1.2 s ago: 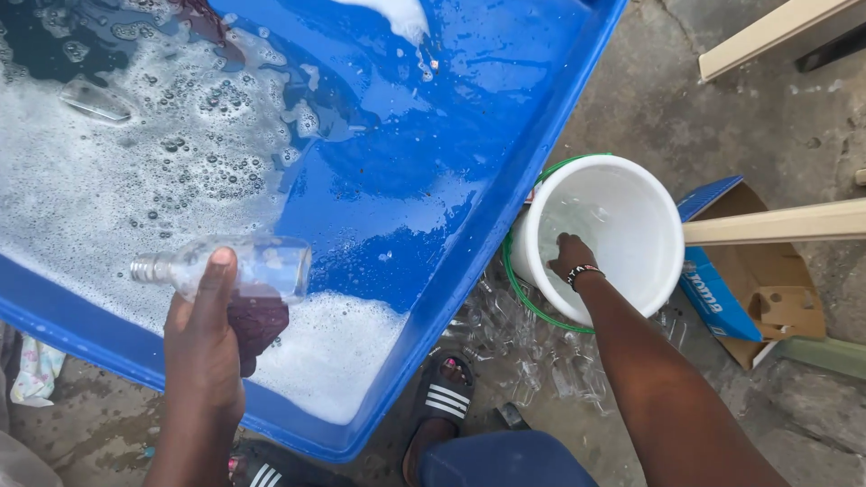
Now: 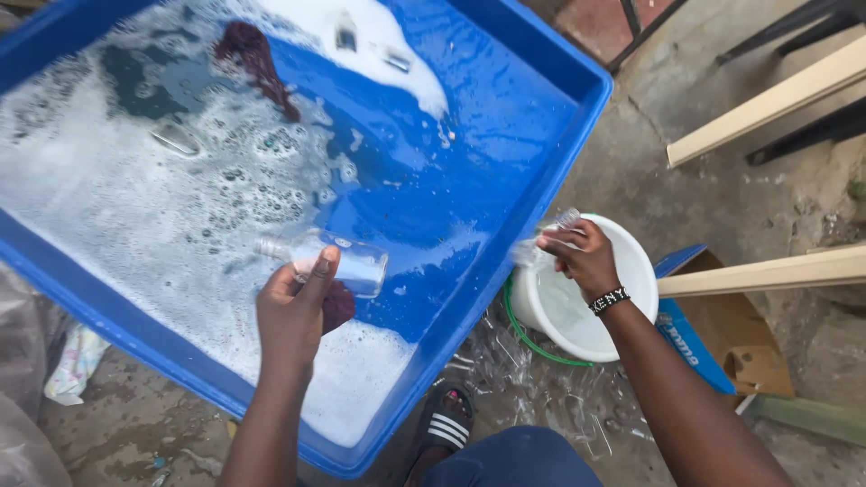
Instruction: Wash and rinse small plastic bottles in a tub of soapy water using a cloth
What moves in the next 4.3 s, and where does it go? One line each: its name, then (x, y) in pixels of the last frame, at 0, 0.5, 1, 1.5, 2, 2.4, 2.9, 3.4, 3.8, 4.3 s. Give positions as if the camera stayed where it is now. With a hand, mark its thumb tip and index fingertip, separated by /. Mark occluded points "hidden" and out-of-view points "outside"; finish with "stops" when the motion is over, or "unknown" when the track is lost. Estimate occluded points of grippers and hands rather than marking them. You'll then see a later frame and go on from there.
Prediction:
small clear plastic bottle: (332, 261) (262, 259) (323, 267) (328, 280) (345, 284) (360, 282) (351, 271) (353, 273) (352, 271) (361, 277)
small clear plastic bottle: (548, 238) (321, 222) (376, 225) (376, 231) (379, 242) (386, 245) (379, 224) (364, 231) (352, 225) (355, 238)
maroon cloth: (337, 306) (278, 297) (273, 303) (268, 309) (264, 315) (279, 307) hidden hidden hidden hidden
left hand: (332, 253)/(329, 273) (270, 239)/(259, 259) (340, 289)/(300, 266) (345, 301)/(313, 275) (355, 305)/(326, 279) (372, 302)/(342, 272) (361, 298)/(329, 275) (364, 298)/(331, 277) (366, 301)/(331, 276) (373, 303)/(339, 278)
right hand: (539, 239)/(562, 227) (312, 251)/(312, 200) (398, 238)/(356, 210) (408, 238)/(360, 223) (420, 239)/(366, 225) (401, 263)/(366, 231) (372, 222)/(389, 175) (357, 215)/(372, 176) (351, 209)/(371, 165) (338, 244)/(377, 176)

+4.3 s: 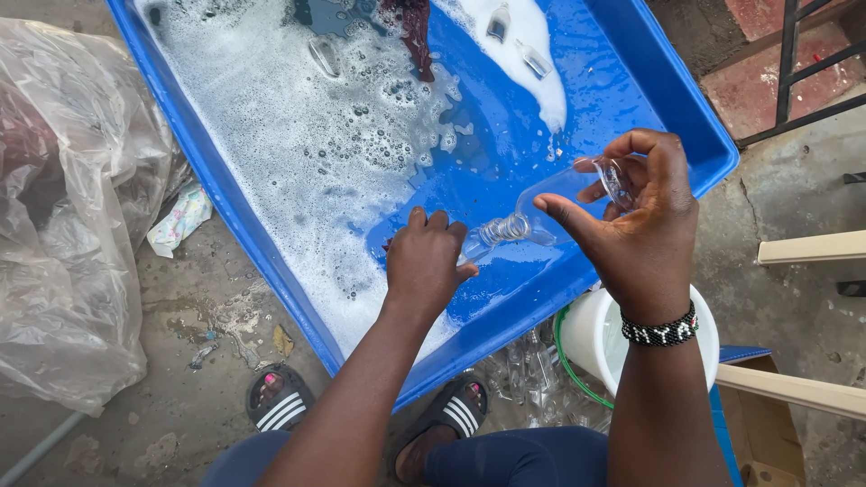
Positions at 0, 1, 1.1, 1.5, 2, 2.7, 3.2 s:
small clear plastic bottle: (474, 245) (481, 244) (484, 248) (481, 261) (524, 206) (502, 176) (500, 183)
small clear plastic bottle: (566, 203) (627, 297) (632, 304) (647, 329) stops
left hand: (474, 272)/(455, 239) (484, 274)/(471, 236) (484, 278)/(473, 237) (478, 290)/(467, 253) (457, 252)/(450, 237) (420, 209)/(429, 214) (461, 195)/(461, 218)
right hand: (533, 203)/(611, 157) (647, 286)/(700, 272) (642, 253)/(686, 241) (488, 251)/(502, 241) (562, 197)/(569, 199) (527, 202)/(544, 185) (515, 204)/(532, 190)

